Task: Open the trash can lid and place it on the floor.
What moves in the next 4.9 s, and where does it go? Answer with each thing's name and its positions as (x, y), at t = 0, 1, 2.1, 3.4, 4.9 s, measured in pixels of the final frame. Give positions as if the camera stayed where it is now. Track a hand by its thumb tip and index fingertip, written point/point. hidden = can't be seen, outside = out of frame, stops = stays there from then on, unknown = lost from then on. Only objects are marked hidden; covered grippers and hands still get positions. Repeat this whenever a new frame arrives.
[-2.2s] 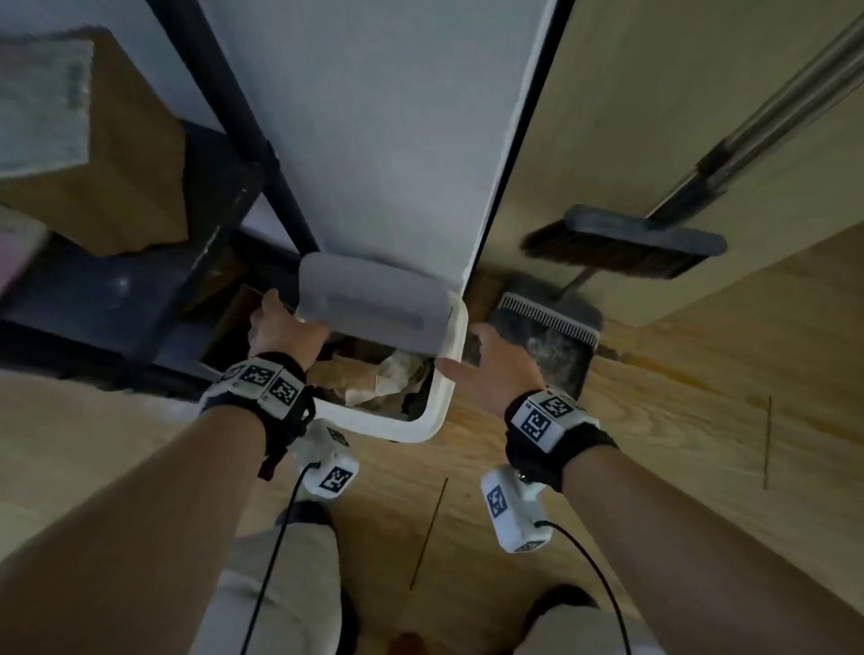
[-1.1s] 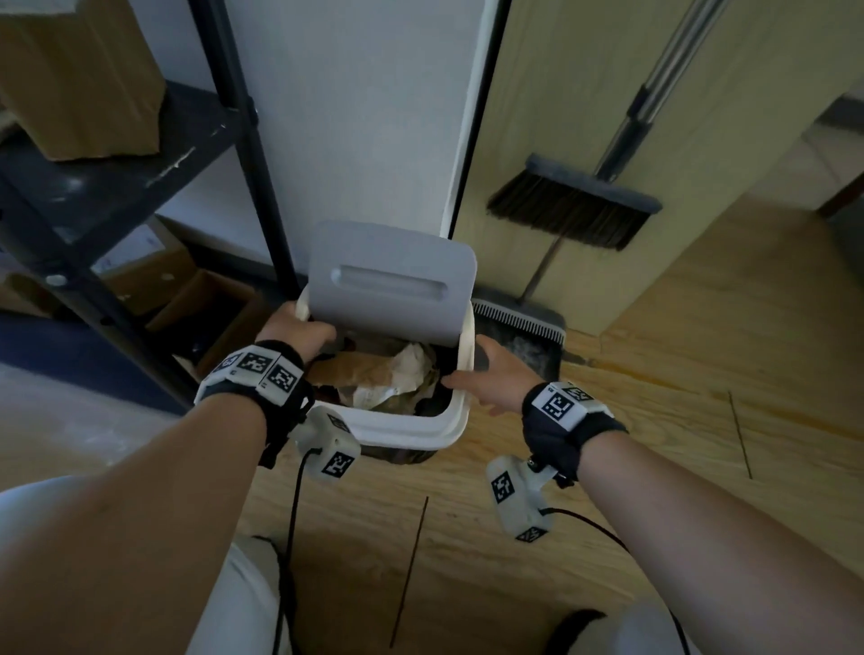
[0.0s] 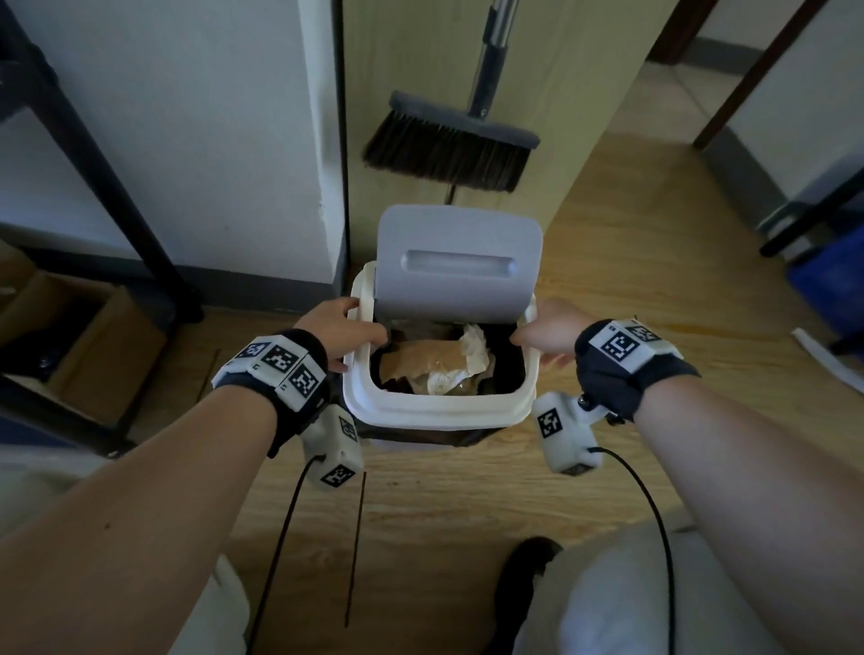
white and grey swing lid: (451, 308) (446, 297) (447, 286) (448, 283) (634, 418)
grey plastic trash can: (439, 402) (417, 406) (441, 388) stops
left hand: (386, 339)/(364, 305) (346, 348)/(349, 349) (388, 344)/(364, 310) (379, 312)/(359, 295) (587, 417)/(571, 394)
right hand: (513, 339)/(522, 339) (342, 335)/(365, 347) (374, 317)/(368, 334) (532, 312)/(507, 303) (703, 436)/(694, 440)

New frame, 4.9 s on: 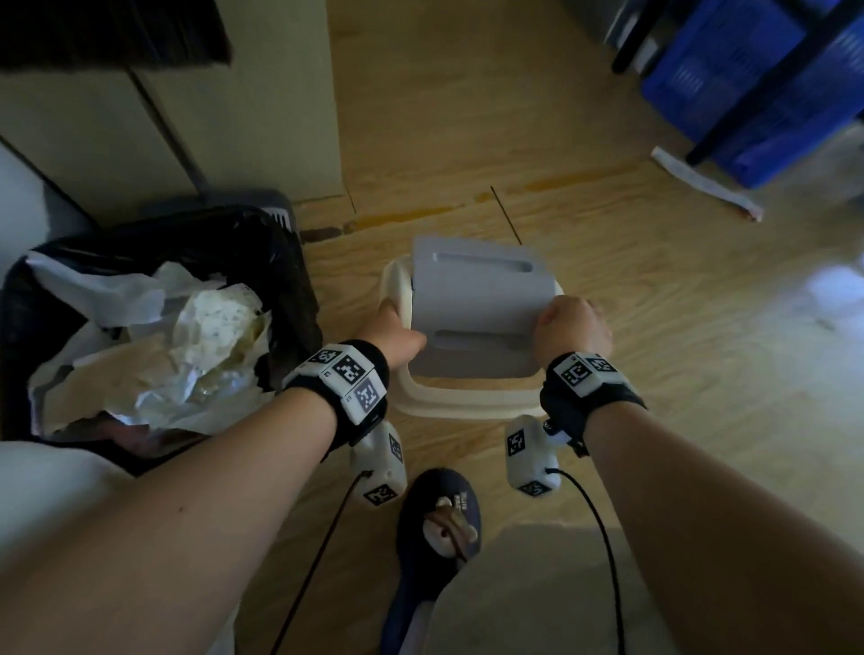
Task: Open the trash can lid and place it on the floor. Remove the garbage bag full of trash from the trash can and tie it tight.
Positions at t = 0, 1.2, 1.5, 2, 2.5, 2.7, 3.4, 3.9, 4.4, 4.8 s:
white and grey swing lid: (475, 324) (450, 380) stops
black garbage bag full of trash: (159, 340) (159, 340) (159, 340) (148, 358) (174, 350) (177, 354) (138, 361) (131, 357) (120, 366) (146, 370)
left hand: (423, 342)/(407, 317) (279, 263)/(274, 215) (7, 289)/(7, 234) outside/(23, 366) (43, 401)/(62, 427) (32, 397)/(55, 419) outside outside outside (71, 299)/(93, 303)
right hand: (554, 315)/(549, 320) (361, 246)/(342, 195) (214, 247)/(204, 212) (217, 276)/(206, 233) (212, 290)/(218, 255) (212, 293)/(222, 261) (209, 299)/(231, 272) (218, 299)/(228, 272) (214, 298)/(237, 294) (232, 282)/(230, 277)

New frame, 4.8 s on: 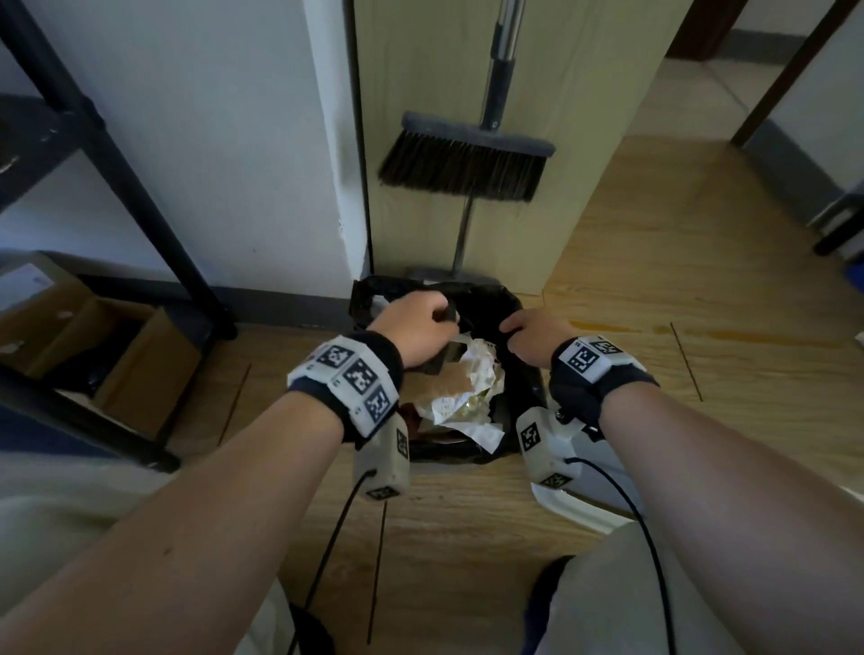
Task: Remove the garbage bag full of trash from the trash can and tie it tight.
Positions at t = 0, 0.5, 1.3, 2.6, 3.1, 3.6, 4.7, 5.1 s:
black garbage bag full of trash: (452, 375) (454, 348) (435, 349) (473, 368) (474, 358) (490, 358) (482, 322) (465, 314)
left hand: (460, 321)/(454, 326) (531, 348)/(514, 344) (527, 392)/(507, 373) (496, 303)/(492, 315) (489, 228)/(480, 243) (503, 201)/(511, 227) (462, 134)/(487, 147) (400, 94)/(423, 87)
right hand: (521, 338)/(507, 334) (551, 371)/(537, 364) (506, 403)/(503, 403) (567, 322)/(548, 309) (549, 255)/(516, 237) (562, 217)/(528, 194) (528, 136)/(521, 138) (543, 128)/(539, 128)

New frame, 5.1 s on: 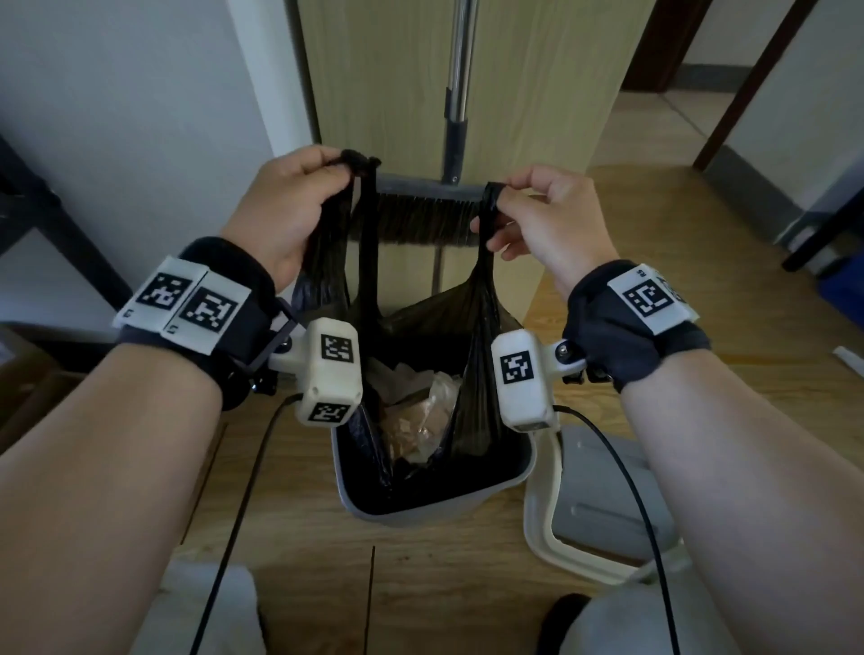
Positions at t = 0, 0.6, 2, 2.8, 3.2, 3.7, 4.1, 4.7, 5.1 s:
black garbage bag full of trash: (425, 392) (415, 410) (415, 421) (429, 414) (433, 421) (428, 432) (435, 427) (445, 426) (446, 417)
left hand: (352, 169)/(372, 163) (417, 282)/(418, 249) (406, 323)/(406, 339) (399, 320)/(410, 330) (417, 306)/(436, 321) (341, 364)/(347, 377) (390, 320)/(410, 325) (465, 381)/(468, 361) (450, 357)/(445, 367)
right hand: (497, 193)/(491, 194) (434, 239)/(426, 231) (425, 341)/(423, 330) (442, 324)/(451, 336) (445, 342)/(447, 346) (553, 373)/(562, 387) (512, 310)/(509, 322) (442, 274)/(439, 279) (457, 310)/(461, 303)

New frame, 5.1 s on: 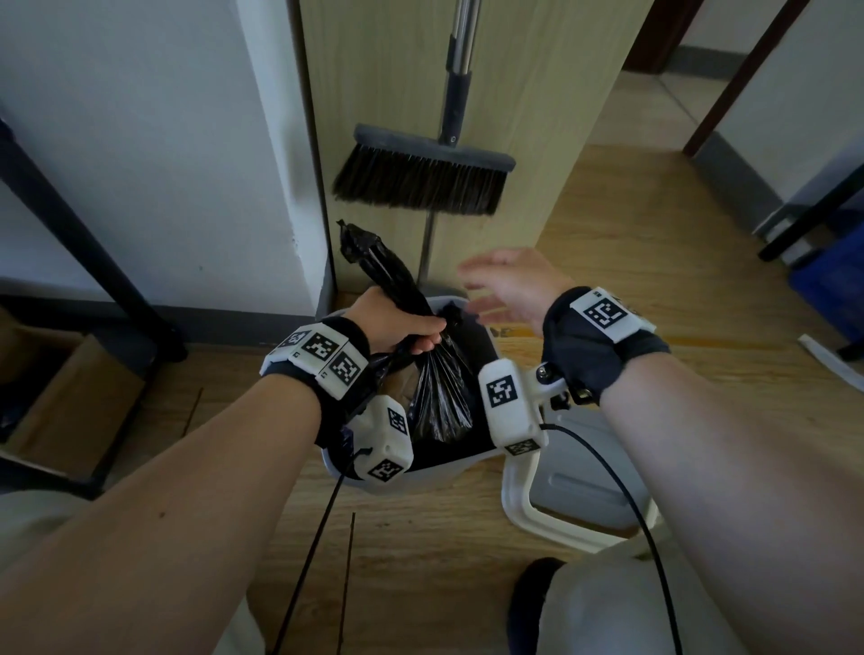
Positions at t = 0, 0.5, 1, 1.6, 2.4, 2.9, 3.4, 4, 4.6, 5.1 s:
black garbage bag full of trash: (435, 385) (428, 390) (419, 396) (417, 402) (421, 402) (420, 399) (416, 403) (415, 407) (414, 380) (426, 313)
left hand: (441, 325)/(436, 334) (423, 305)/(425, 329) (402, 314)/(403, 318) (406, 331)/(403, 334) (400, 323)/(399, 322) (385, 335)/(383, 350) (375, 392)/(365, 394) (374, 373)/(366, 375) (369, 323)/(374, 325) (392, 194)/(399, 206)
right hand: (452, 276)/(455, 270) (469, 284)/(470, 281) (427, 335)/(421, 331) (417, 336)/(419, 340) (400, 339)/(411, 340) (441, 344)/(440, 356) (435, 408)/(376, 346) (417, 363)/(395, 364) (400, 310)/(388, 310) (421, 170)/(413, 172)

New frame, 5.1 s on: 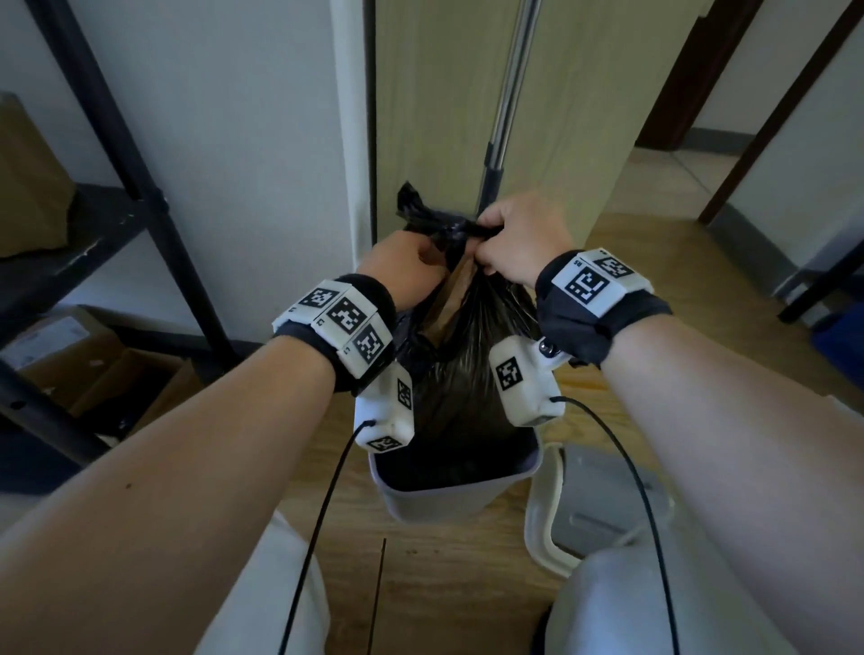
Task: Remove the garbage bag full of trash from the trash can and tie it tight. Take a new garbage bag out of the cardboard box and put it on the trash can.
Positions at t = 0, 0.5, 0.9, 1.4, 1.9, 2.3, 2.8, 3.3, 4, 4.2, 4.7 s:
black garbage bag full of trash: (456, 358) (517, 273) (572, 292) (529, 388) (527, 400) (521, 384) (573, 348) stops
new black garbage bag roll: (121, 405) (121, 405) (121, 405) (121, 405) (121, 405) (121, 405) (121, 405) (134, 397) (150, 386) (165, 359) (238, 307)
left hand: (444, 261)/(448, 269) (561, 139)/(548, 153) (571, 205)/(561, 200) (531, 308)/(536, 298) (530, 343)/(532, 328) (524, 315)/(523, 298) (422, 295)/(418, 282) (203, 342)/(200, 330) (176, 404)/(164, 409) (167, 357)/(150, 359) (232, 262)/(230, 270)
right hand: (467, 245)/(460, 246) (607, 85)/(606, 89) (621, 133)/(611, 141) (574, 276)/(568, 279) (569, 330)/(559, 327) (568, 298)/(553, 295) (455, 281)/(445, 292) (245, 319)/(233, 332) (210, 382)/(176, 375) (199, 360)/(180, 355) (253, 308)/(254, 275)

